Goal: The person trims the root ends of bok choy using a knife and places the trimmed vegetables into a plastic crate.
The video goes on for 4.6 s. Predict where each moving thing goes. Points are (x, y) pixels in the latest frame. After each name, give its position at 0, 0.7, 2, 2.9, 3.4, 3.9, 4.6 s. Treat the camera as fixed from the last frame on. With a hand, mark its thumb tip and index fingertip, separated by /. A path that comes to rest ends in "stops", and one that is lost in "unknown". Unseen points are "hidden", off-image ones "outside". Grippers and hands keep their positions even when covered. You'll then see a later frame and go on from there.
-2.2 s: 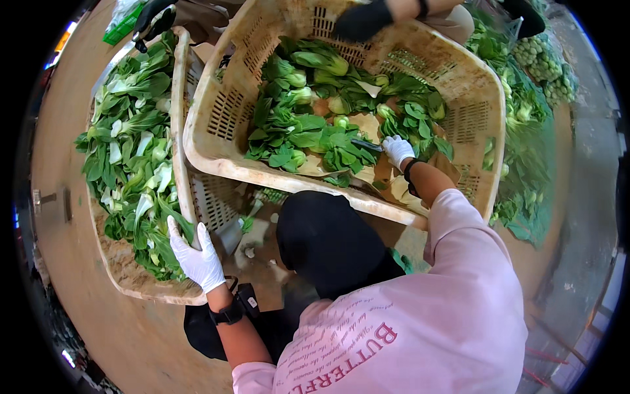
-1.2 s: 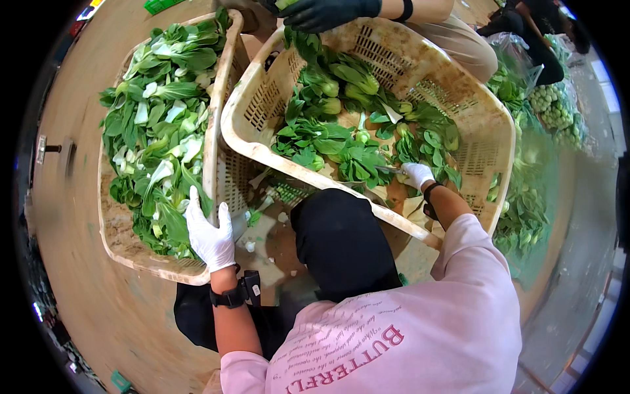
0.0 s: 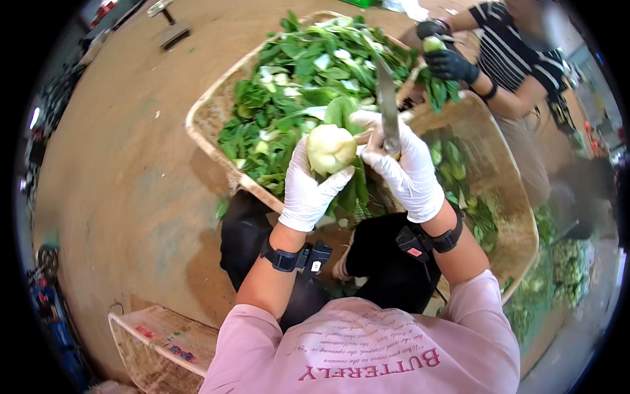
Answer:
knife with wooden handle: (388, 106) (346, 129) (355, 101) (428, 161) (562, 283) (463, 220) (478, 183)
bok choy head: (333, 150) (306, 173) (297, 150) (346, 152) (540, 262) hidden hidden
bok choy head: (462, 226) (462, 226) (462, 226) (462, 226) (462, 226) (448, 219) (442, 181)
left hand: (354, 168)/(327, 135) (323, 181)/(284, 150) (290, 160)/(304, 144) (265, 142)/(291, 121) (308, 146)/(317, 142) (307, 157)/(306, 152) (392, 173)/(388, 150)
right hand: (362, 156)/(365, 135) (360, 139)/(362, 138) (339, 123)/(346, 111) (399, 193)/(420, 150) (563, 267)/(558, 264) (453, 217)/(458, 223) (450, 203)/(461, 199)

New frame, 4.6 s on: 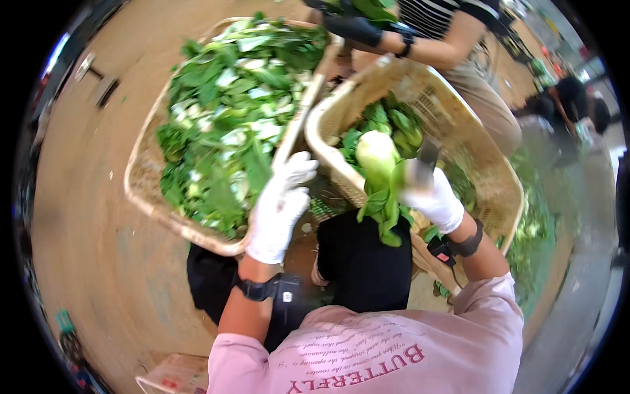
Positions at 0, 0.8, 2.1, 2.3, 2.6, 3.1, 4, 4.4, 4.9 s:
knife with wooden handle: (426, 163) (214, 191) (428, 171) (390, 183) (414, 181) (389, 176) (226, 156) (189, 224) (227, 163)
bok choy head: (380, 172) (209, 216) hidden hidden hidden hidden hidden hidden hidden
bok choy head: (401, 196) (401, 196) (401, 196) (401, 196) (401, 196) (395, 185) (132, 276) (144, 251) (139, 261)
left hand: (307, 191)/(302, 162) (225, 218)/(203, 211) (243, 189)/(240, 175) (239, 194)/(236, 181) (246, 192)/(243, 179) (247, 199)/(243, 184) (213, 227)/(176, 200) (212, 221)/(173, 208) (218, 219)/(168, 209)
right hand: (396, 196)/(408, 187) (236, 187)/(236, 187) (415, 190)/(421, 192) (378, 200)/(389, 197) (404, 192)/(406, 195) (380, 207)/(389, 195) (238, 209)/(225, 163) (217, 215)/(213, 210) (231, 177)/(233, 194)

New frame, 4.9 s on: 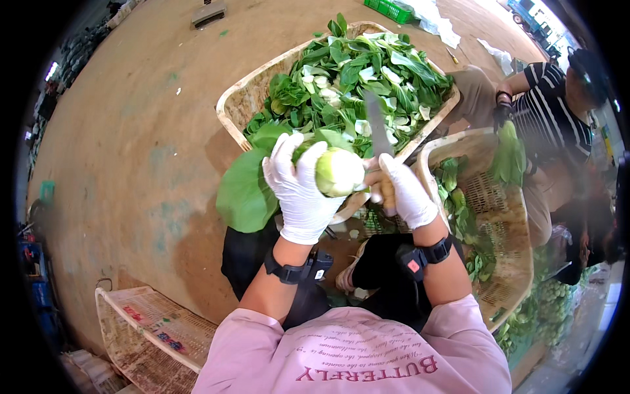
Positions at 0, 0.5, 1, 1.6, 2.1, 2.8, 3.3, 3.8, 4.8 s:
knife with wooden handle: (380, 143) (375, 153) (408, 138) (421, 141) (418, 149) (413, 148) (374, 154) (435, 130) (423, 154)
bok choy head: (325, 169) (340, 200) (365, 139) (392, 129) (343, 159) (324, 156) (325, 152) (304, 154) (324, 141)
left hand: (345, 183)/(322, 145) (367, 198)/(379, 170) (357, 182)/(364, 165) (357, 190)/(363, 168) (316, 156)/(350, 140) (286, 159)/(335, 138) (320, 168)/(332, 151) (295, 154)/(320, 135) (332, 179)/(327, 151)
right hand: (381, 156)/(364, 169) (379, 161)/(357, 164) (389, 151)/(387, 133) (405, 142)/(399, 130) (369, 185)/(385, 153) (372, 182)/(371, 162) (356, 191)/(368, 158) (381, 157)/(380, 146) (379, 184)/(385, 161)

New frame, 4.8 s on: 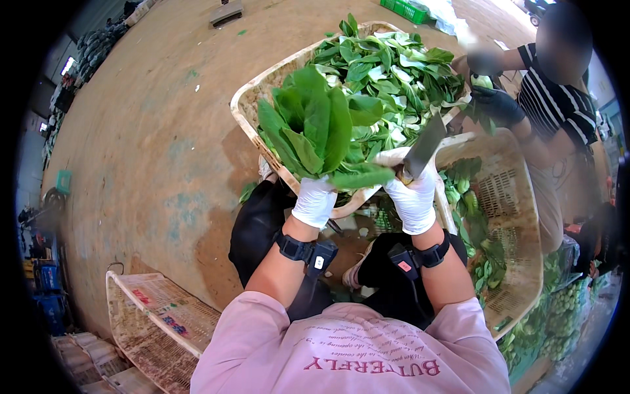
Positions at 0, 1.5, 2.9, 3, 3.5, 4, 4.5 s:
knife with wooden handle: (421, 150) (376, 155) (542, 322) (532, 307) (475, 237) (462, 224) (431, 181)
bok choy head: (313, 133) (328, 135) (549, 294) (553, 294) hidden hidden hidden
bok choy head: hidden hidden (449, 244) (449, 244) (449, 244) (444, 234) (419, 195)
left hand: (333, 173)/(330, 146) (341, 171)/(333, 144) (375, 169)/(381, 158) (365, 159)/(374, 154) (355, 152)/(362, 151) (356, 156)/(361, 153) (421, 196)/(418, 166)
right hand: (377, 179)/(383, 156) (356, 181)/(357, 154) (547, 310)/(544, 301) (551, 313)/(545, 306) (463, 246)/(463, 249) (451, 228)/(450, 231) (430, 209)/(443, 199)

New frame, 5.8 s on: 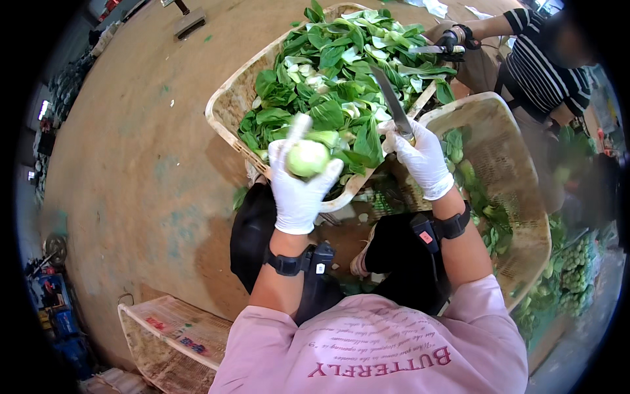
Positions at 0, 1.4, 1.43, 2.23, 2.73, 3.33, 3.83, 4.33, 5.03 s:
knife with wooden handle: (393, 103) (498, 240) (493, 241) (469, 249) (513, 211) (391, 97) (311, 172) (329, 123) (358, 98)
bok choy head: (469, 263) (469, 263) (469, 263) (456, 266) (491, 225) (343, 156) (311, 156) (311, 155) (338, 156)
left hand: (333, 159)/(293, 119) (351, 148)/(351, 141) (351, 149)/(351, 142) (353, 153)/(351, 145) (379, 161)/(379, 150) (379, 178)/(336, 117) (338, 167)/(315, 140) (338, 168)/(302, 141) (354, 167)/(344, 134)
right hand: (393, 135)/(386, 127) (493, 255)/(490, 262) (484, 256)/(482, 264) (469, 265)/(476, 263) (502, 235)/(507, 234) (386, 140)/(394, 124) (353, 160)/(347, 153) (361, 135)/(360, 131) (355, 140)/(352, 139)

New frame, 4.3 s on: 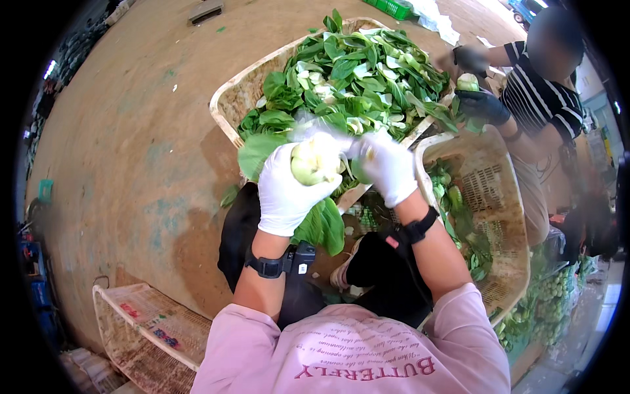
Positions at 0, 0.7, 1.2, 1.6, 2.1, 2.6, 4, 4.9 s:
knife with wooden handle: (333, 136) (367, 117) (378, 112) (373, 134) (378, 119) (390, 129) (468, 245) (545, 250)
bok choy head: (313, 165) (340, 170) (317, 161) (330, 163) (341, 154) (319, 139) hidden hidden
bok choy head: hidden hidden hidden hidden hidden hidden (488, 258) (516, 215)
left hand: (338, 181)/(307, 151) (352, 182)/(349, 149) (345, 169)/(336, 141) (356, 201)/(327, 147) (290, 164)/(296, 175) (298, 162)/(317, 139) (352, 161)/(353, 160) (412, 199)/(413, 200)
right hand: (361, 151)/(361, 148) (359, 157)/(356, 155) (370, 142)/(363, 149) (361, 160)/(355, 158) (354, 163)/(360, 153) (350, 188)/(356, 148) (465, 261)/(473, 258) (504, 241)/(511, 237)

